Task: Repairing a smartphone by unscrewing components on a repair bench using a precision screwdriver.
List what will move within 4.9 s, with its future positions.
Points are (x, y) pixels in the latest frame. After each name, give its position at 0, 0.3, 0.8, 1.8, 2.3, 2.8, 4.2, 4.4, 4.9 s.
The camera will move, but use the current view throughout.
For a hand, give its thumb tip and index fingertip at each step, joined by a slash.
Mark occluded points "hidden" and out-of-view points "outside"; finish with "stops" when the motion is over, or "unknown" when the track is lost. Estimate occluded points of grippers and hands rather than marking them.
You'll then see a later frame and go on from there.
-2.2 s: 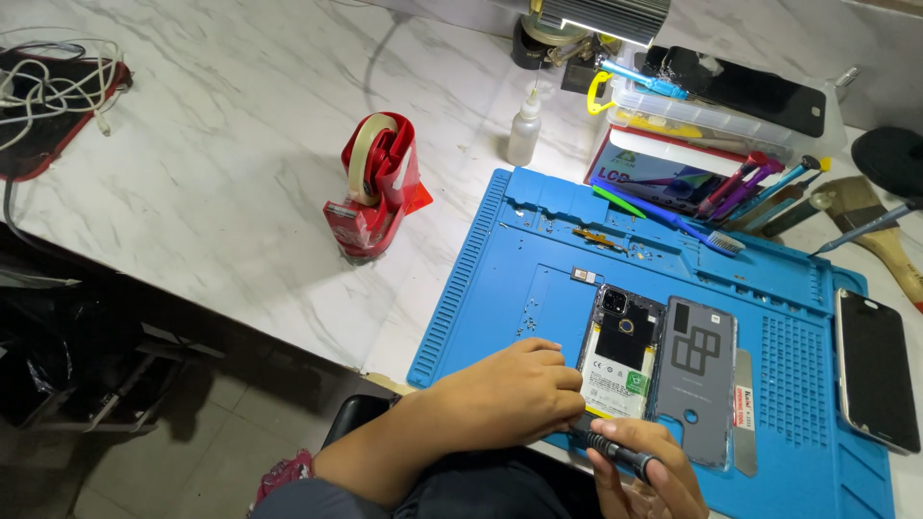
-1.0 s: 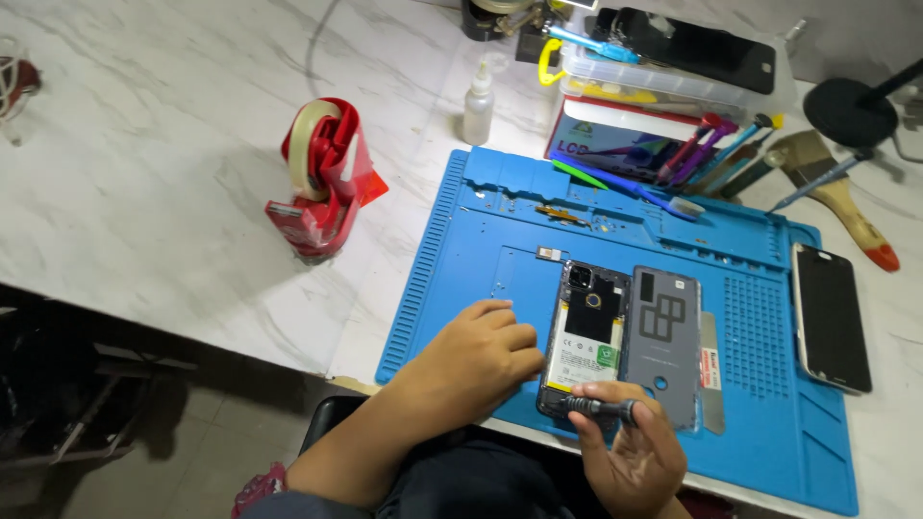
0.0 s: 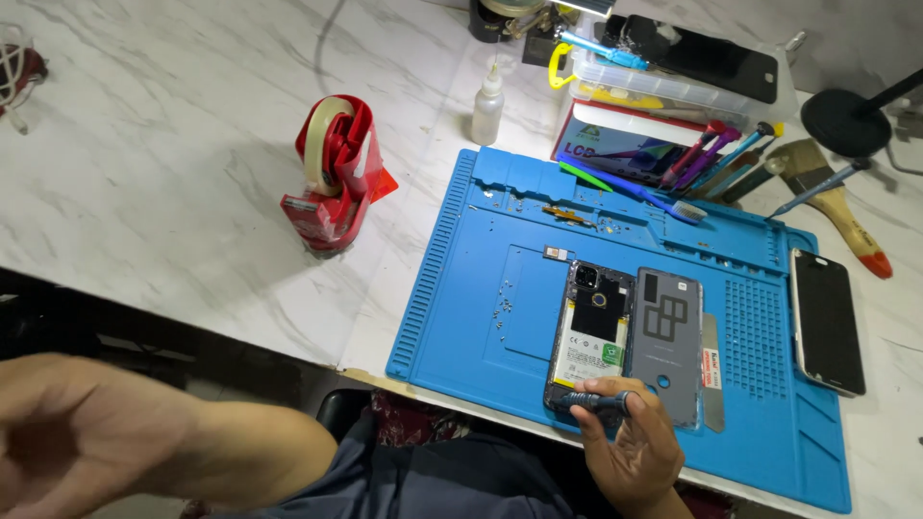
dark grey precision screwdriver: (596, 401) (582, 426) (580, 422) (573, 415) (582, 404) (577, 404) (584, 412) (576, 403) (572, 399)
left hand: (0, 516)/(6, 497) outside/(11, 444) (90, 459)/(132, 440) (158, 300)/(180, 338) (164, 304)/(184, 337) (198, 284)/(214, 322) (198, 293)/(211, 326) (202, 292)/(217, 326) (486, 396)/(477, 388)
right hand: (581, 412)/(633, 394) (559, 433)/(603, 418) (588, 439)/(601, 411) (552, 431)/(591, 420) (590, 422)/(613, 394) (565, 417)/(604, 390) (552, 418)/(605, 397) (578, 421)/(610, 389) (554, 404)/(605, 383)

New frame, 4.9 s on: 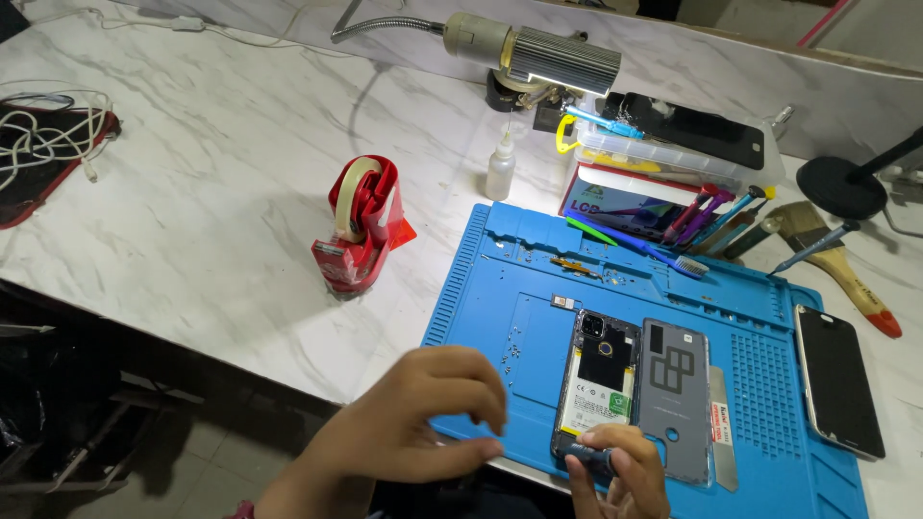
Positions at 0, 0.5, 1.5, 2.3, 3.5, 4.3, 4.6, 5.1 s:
dark grey precision screwdriver: (588, 456) (592, 462) (596, 466) (755, 470) (743, 432) (808, 462) stops
opened smartphone with exposed battery: (598, 386) (598, 386) (598, 386) (598, 386) (598, 386) (607, 397) (630, 398) (592, 403)
left hand: (506, 445)/(498, 437) (552, 462)/(558, 441) (568, 452)/(561, 443) (486, 371)/(491, 376) (539, 385)/(557, 373) (575, 390)/(572, 317) (591, 419)/(584, 333) (588, 400)/(578, 337)
right hand: (571, 460)/(622, 440) (576, 474)/(623, 456) (574, 460)/(612, 438) (723, 455)/(825, 467) (742, 462)/(721, 424) (585, 472)/(614, 403) (619, 456)/(628, 403) (597, 474)/(609, 409)

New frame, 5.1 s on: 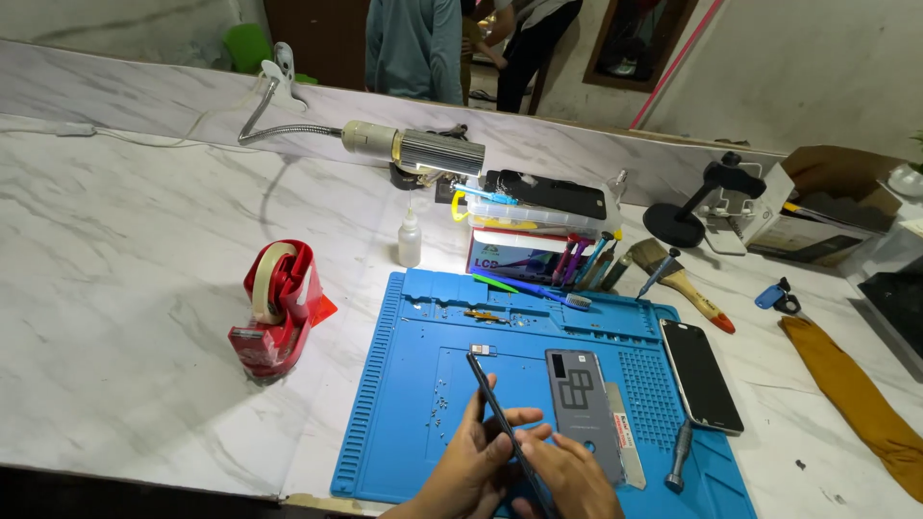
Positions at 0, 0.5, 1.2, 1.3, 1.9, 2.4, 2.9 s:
flat metal pry tool with red label: (625, 432) (625, 432) (620, 419) (619, 415) (690, 397) (645, 427) (646, 442)
left hand: (504, 429)/(494, 379) (498, 416)/(477, 384) (503, 415)/(479, 383) (504, 416)/(482, 384) (508, 423)/(481, 388) (506, 424)/(477, 400) (507, 428)/(484, 403)
right hand: (530, 504)/(526, 437) (636, 453)/(646, 399) (613, 440)/(597, 387) (610, 431)/(599, 377) (692, 391)/(677, 397) (613, 430)/(653, 394) (607, 426)/(609, 424)

